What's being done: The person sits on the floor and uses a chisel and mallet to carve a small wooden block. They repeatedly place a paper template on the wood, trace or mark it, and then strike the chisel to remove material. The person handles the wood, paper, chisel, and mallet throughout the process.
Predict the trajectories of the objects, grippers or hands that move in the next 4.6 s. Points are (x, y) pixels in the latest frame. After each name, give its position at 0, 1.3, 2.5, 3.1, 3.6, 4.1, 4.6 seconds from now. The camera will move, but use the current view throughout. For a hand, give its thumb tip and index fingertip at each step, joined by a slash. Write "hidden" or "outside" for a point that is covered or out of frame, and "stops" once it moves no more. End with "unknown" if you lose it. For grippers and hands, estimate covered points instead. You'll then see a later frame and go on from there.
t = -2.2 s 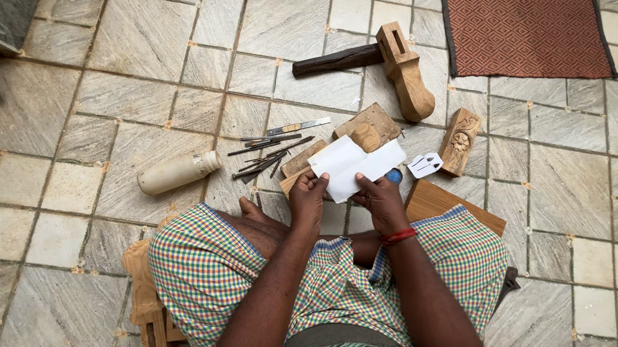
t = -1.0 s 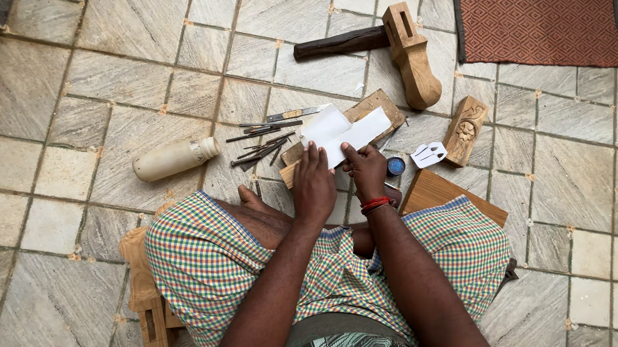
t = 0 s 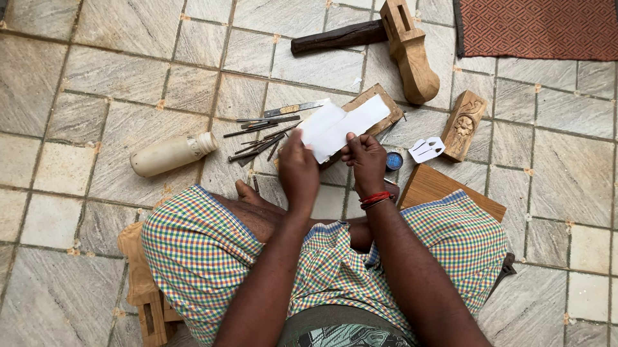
white paper sheet: (340, 126) (343, 126) (345, 160) (346, 172) (339, 163) (340, 165) (345, 177)
curved wooden furniture leg: (328, 154) (304, 155) (341, 134) stops
left hand: (308, 148)/(298, 133) (329, 171)/(316, 149) (332, 167)/(332, 147) (332, 158)/(333, 150) (343, 165)/(342, 154) (343, 165)/(340, 161) (331, 159)/(330, 155)
right hand: (351, 133)/(350, 144) (352, 139)/(352, 146) (362, 154)/(365, 130) (368, 160)/(362, 153) (355, 164)/(355, 160) (348, 167)/(354, 167) (365, 174)/(368, 175)

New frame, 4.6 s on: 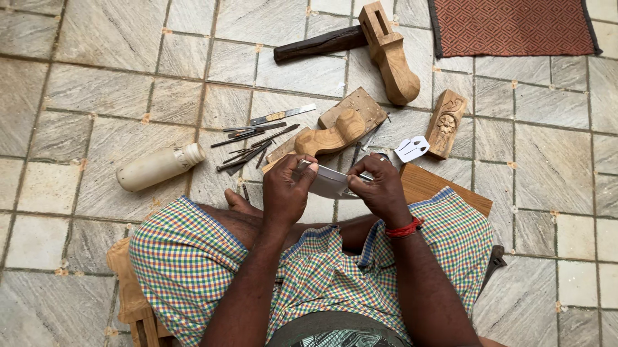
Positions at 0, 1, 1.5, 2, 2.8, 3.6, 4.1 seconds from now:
white paper sheet: (330, 182) (324, 196) (317, 188) (315, 183) (319, 179) (315, 174) (321, 168)
narrow white paper strip: hidden hidden hidden hidden (344, 150) (339, 147) (368, 139)
left hand: (315, 165)/(314, 161) (297, 146)/(302, 144) (320, 175)/(315, 160) (330, 170)/(323, 152) (332, 167)/(323, 156) (329, 159)/(319, 148) (323, 146)/(316, 142)
right hand: (350, 178)/(353, 179) (335, 170)/(331, 166) (337, 168)/(332, 167) (343, 161)/(340, 162) (346, 160)/(345, 165) (345, 167)/(344, 170) (368, 151)/(364, 154)

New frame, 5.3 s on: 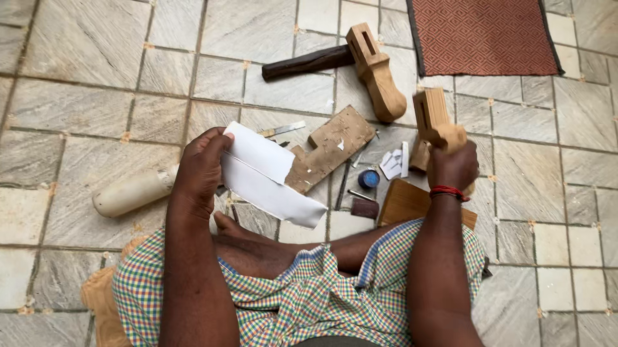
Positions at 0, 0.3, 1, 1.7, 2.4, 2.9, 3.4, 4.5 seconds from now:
white paper sheet: (267, 176) (267, 193) (260, 188) (290, 248) (339, 179) (236, 175) (289, 173) (302, 172)
curved wooden furniture leg: (443, 136) (395, 127) (306, 178) (300, 175) (350, 117) (356, 121) stops
flat rectangular wooden board: (417, 206) (417, 206) (417, 206) (412, 203) (539, 220) (317, 167) (315, 182) (296, 185)
left hand: (227, 137)/(239, 136) (234, 149)/(247, 144) (234, 145)/(247, 144) (318, 192)/(286, 198) (366, 136)/(339, 134) (196, 106)/(198, 152) (287, 114)/(271, 137) (302, 154)/(289, 137)
right hand: (429, 143)/(460, 142) (387, 143)/(398, 138) (309, 181)/(318, 164) (427, 228)/(430, 203) (502, 245)/(542, 223) (296, 212)/(334, 173) (282, 233)/(310, 187) (303, 189)/(314, 159)

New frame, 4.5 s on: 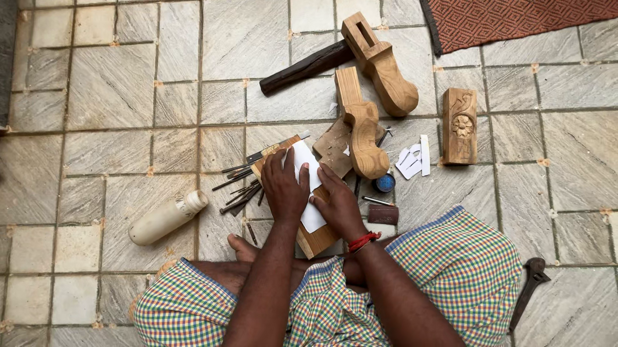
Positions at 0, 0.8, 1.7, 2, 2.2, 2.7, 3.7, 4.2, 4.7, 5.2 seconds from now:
small dark reddish sandpaper piece: (383, 214) (373, 212) (372, 211) (346, 187) (319, 145) (299, 137) (321, 144) (315, 154) stops
left hand: (306, 165)/(291, 150) (315, 175)/(291, 150) (319, 185)/(288, 152) (320, 181)/(290, 151) (321, 181)/(289, 152) (319, 181)/(296, 151) (323, 186)/(295, 152) stops
right hand: (312, 201)/(319, 168) (381, 211)/(382, 203) (382, 214)/(392, 204) (349, 192)/(356, 181) (322, 150)/(327, 138) (306, 143)/(307, 138) (329, 146)/(329, 141) (325, 158)/(325, 150) (325, 163)/(326, 154) (325, 164)/(326, 155)

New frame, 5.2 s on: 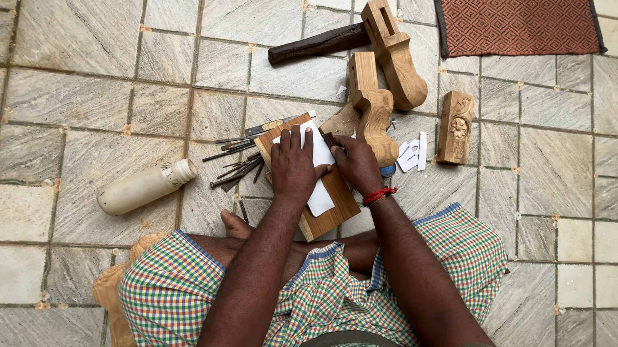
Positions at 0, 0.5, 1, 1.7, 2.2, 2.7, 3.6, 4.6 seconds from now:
white paper sheet: (320, 166) (319, 166) (319, 165) (317, 166) (316, 167) (316, 187) (315, 169) (312, 165)
small dark reddish sandpaper piece: (329, 140) (333, 134) (337, 144) (327, 138) (321, 128) (328, 139) (341, 160) (337, 156)
left hand: (330, 171)/(306, 131) (328, 175)/(305, 133) (327, 176)/(305, 132) (326, 175)/(306, 136) (323, 176)/(306, 135) (316, 169)/(306, 136) (325, 178)/(305, 137) (321, 174)/(301, 133)
right hand: (333, 149)/(333, 140) (337, 140)/(337, 133) (343, 148)/(342, 143) (327, 147)/(324, 141) (326, 140)/(319, 132) (314, 137)/(314, 123) (339, 170)/(333, 161) (327, 161)/(332, 159)

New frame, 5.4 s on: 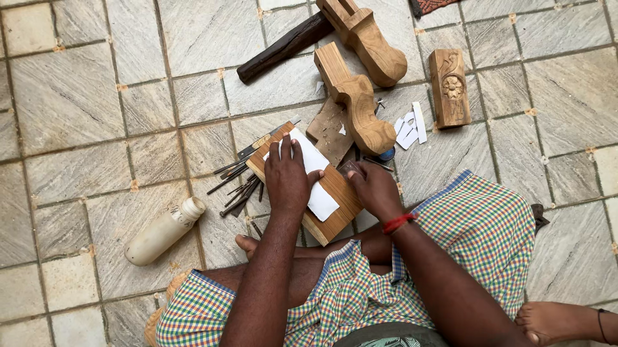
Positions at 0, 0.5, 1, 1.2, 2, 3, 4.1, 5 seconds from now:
white paper sheet: (312, 171) (312, 171) (311, 169) (311, 170) (311, 172) (300, 173) (322, 188) (221, 144)
small dark reddish sandpaper piece: (350, 171) (303, 130) (334, 153) (299, 123) (382, 173) (409, 175) stops
left hand: (323, 177)/(291, 143) (324, 176)/(294, 141) (322, 177)/(290, 142) (323, 175)/(292, 141) (309, 166)/(296, 134) (289, 173)/(300, 135) (315, 177)/(307, 170) (175, 173)/(180, 165)
right hand: (348, 172)/(351, 167) (303, 134)/(301, 133) (341, 154)/(334, 149) (303, 129)/(299, 119) (384, 177)/(383, 169) (358, 188)/(356, 171) (337, 203)/(339, 163) (293, 215)/(311, 150)

